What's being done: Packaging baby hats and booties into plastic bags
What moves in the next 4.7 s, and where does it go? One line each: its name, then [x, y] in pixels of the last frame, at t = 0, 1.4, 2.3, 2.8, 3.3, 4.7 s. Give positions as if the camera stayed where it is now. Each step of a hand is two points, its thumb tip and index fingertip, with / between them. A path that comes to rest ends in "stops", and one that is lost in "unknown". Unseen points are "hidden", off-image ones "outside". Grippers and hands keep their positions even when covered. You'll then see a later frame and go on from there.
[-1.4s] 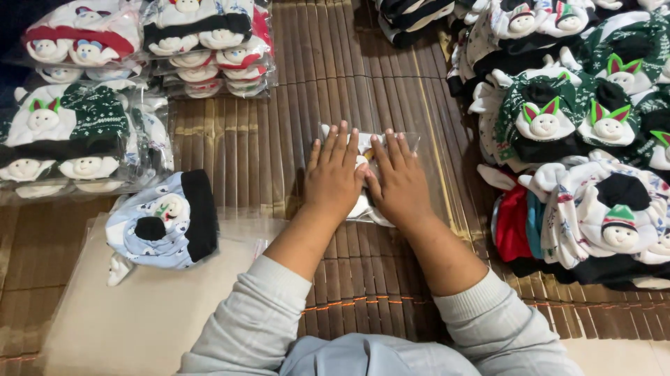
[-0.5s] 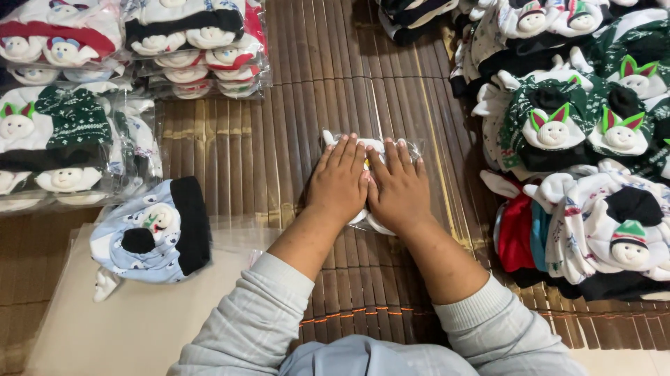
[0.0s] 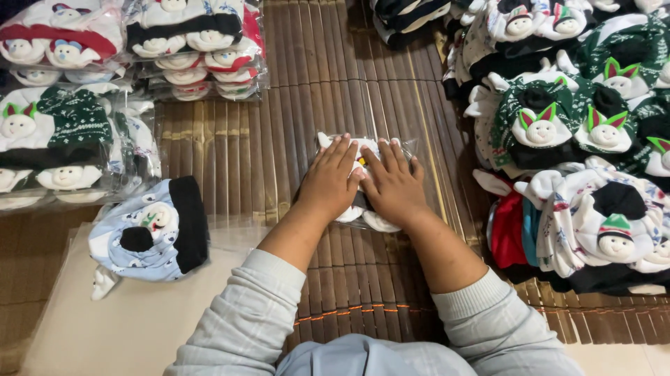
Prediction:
bagged white hat and booties set: [364, 183] [364, 183] [359, 182] [316, 176] [239, 153] [222, 144]
light blue hat with booties bundle: [150, 231] [150, 231] [150, 231] [150, 231] [150, 231] [137, 257]
left hand: [359, 172]/[356, 142] [354, 161]/[355, 135] [332, 201]/[331, 173] [170, 265]/[122, 231] [182, 272]/[138, 242] [105, 311]/[112, 300]
right hand: [363, 177]/[366, 151] [359, 170]/[364, 142] [348, 244]/[343, 192] [305, 227]/[294, 183] [228, 197]/[214, 158] [203, 187]/[191, 149]

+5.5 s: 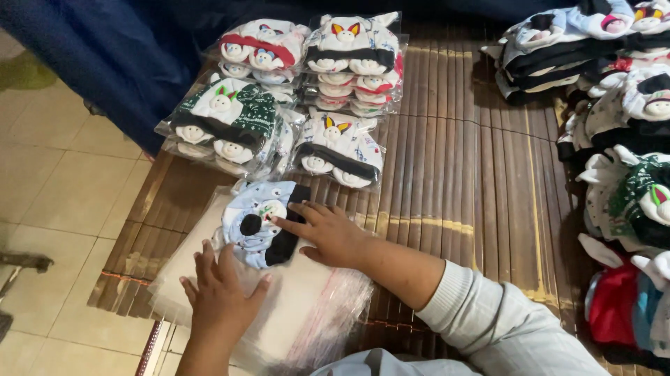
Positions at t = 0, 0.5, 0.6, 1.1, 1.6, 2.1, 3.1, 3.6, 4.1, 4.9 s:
light blue hat with booties bundle: [264, 221] [250, 224] [241, 229] [212, 219] [218, 205] stops
left hand: [268, 279]/[227, 246] [282, 295]/[237, 273] [281, 295]/[235, 276] [286, 290]/[240, 267] [256, 291]/[227, 268] [225, 323]/[184, 321] [276, 292]/[246, 266] [448, 229]/[436, 199] [476, 208]/[476, 190] [473, 200]/[469, 196]
right hand: [306, 252]/[279, 218] [265, 242]/[248, 228] [254, 246]/[238, 232] [220, 232]/[209, 214] [319, 267]/[305, 235] [353, 276]/[345, 239] [438, 211]/[436, 180] [558, 102]/[571, 82] [581, 55]/[569, 11] [571, 26]/[566, 26]

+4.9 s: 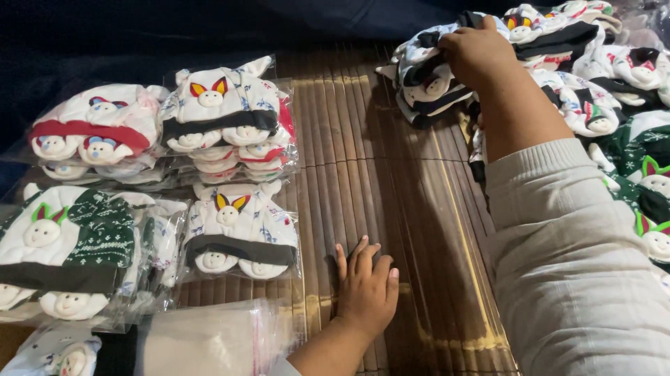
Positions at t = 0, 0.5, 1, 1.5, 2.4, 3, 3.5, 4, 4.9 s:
light blue baby hat with white ears: [438, 47] [433, 36] [382, 19] [381, 195] [392, 219] [400, 283] [391, 313] stops
light blue baby bootie: hidden hidden hidden [377, 186] [387, 208] [387, 275] [374, 289] [295, 268] [313, 285]
light blue baby bootie: hidden hidden hidden [423, 185] [437, 218] [443, 295] [429, 306] [487, 274] [473, 282]
left hand: [393, 271]/[389, 263] [393, 270]/[388, 262] [397, 271]/[393, 259] [396, 271]/[377, 239] [389, 272]/[372, 250] [337, 296]/[356, 287] [377, 324]/[385, 282] [301, 284]/[293, 254] [322, 323]/[320, 288]
right hand: [448, 51]/[444, 51] [447, 28]/[448, 20] [410, 8]/outside [397, 209]/[394, 197] [401, 235]/[397, 223] [399, 333]/[400, 305] [415, 329]/[408, 284] [487, 271]/[489, 242] [397, 340]/[388, 304]

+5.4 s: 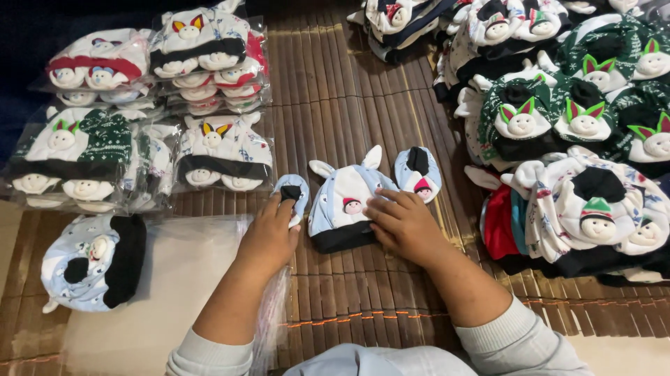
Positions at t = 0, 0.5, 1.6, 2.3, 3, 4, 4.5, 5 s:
light blue baby hat with white ears: [351, 206] [365, 203] [365, 203] [365, 203] [365, 203] [366, 198] [366, 188] [371, 188]
light blue baby bootie: [418, 174] [418, 174] [418, 174] [418, 174] [421, 177] [435, 181] [382, 217] [397, 214]
left hand: [295, 229]/[292, 201] [353, 220]/[351, 186] [359, 223]/[355, 187] [360, 226]/[354, 189] [360, 236]/[356, 207] [354, 196]/[359, 187] [362, 193]/[367, 180] [369, 207]/[373, 195]
right hand: [368, 224]/[361, 211] [403, 196]/[400, 167] [414, 202]/[402, 174] [413, 204]/[401, 174] [429, 198]/[422, 178] [434, 206]/[435, 181] [380, 230]/[379, 213] [405, 216]/[399, 204]

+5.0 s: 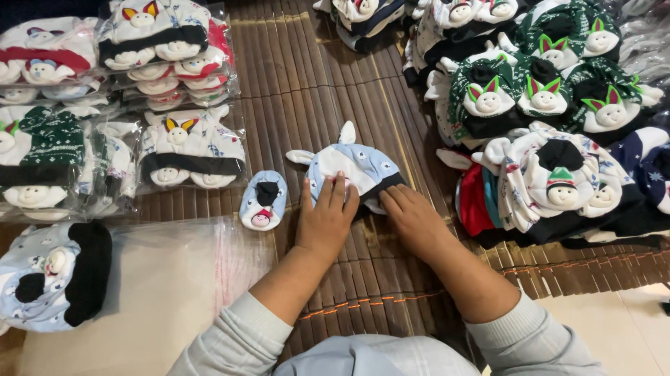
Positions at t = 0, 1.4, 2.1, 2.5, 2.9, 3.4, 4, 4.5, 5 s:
light blue baby hat with white ears: [352, 176] [333, 184] [333, 184] [333, 184] [340, 180] [348, 175] [343, 172] stops
light blue baby bootie: [263, 201] [271, 199] [335, 163] [370, 182] [367, 179] [328, 203] [330, 212] [334, 222] [334, 222]
light blue baby bootie: [379, 203] [370, 213] stops
left hand: [350, 197]/[353, 185] [359, 229]/[357, 192] [336, 208]/[345, 197] [328, 203]/[329, 192] [322, 207]/[323, 196] [308, 190]/[308, 186] [312, 201]/[316, 198] [305, 209]/[311, 205] [308, 215]/[311, 205]
right hand: [386, 204]/[380, 192] [262, 240]/[256, 198] [362, 161]/[350, 145] [371, 207]/[354, 188] [372, 203]/[358, 183] [325, 227]/[314, 208] [325, 221]/[321, 209] [359, 215]/[352, 205] [391, 201]/[388, 193]

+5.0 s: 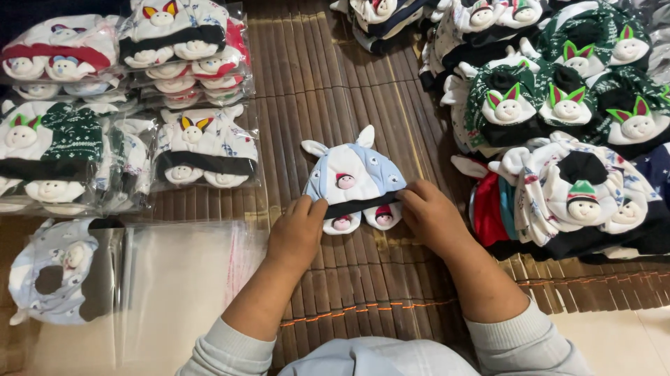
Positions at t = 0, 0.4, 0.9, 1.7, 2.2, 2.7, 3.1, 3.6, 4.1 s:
clear plastic bag: [75, 284] [75, 284] [75, 284] [75, 284] [75, 284] [75, 284] [75, 284] [49, 315] [148, 289]
left hand: [318, 217]/[322, 207] [318, 221]/[324, 210] [317, 222]/[325, 202] [353, 200]/[348, 165] [353, 208]/[346, 166] [82, 276]/[70, 260] outside outside [170, 333]/[165, 323]
right hand: [402, 206]/[400, 198] [402, 218]/[401, 205] [406, 217]/[405, 205] [368, 195]/[360, 168] [355, 201]/[351, 168] [352, 209]/[349, 176] [349, 209]/[348, 177] [350, 207]/[350, 177] [292, 258]/[270, 230]

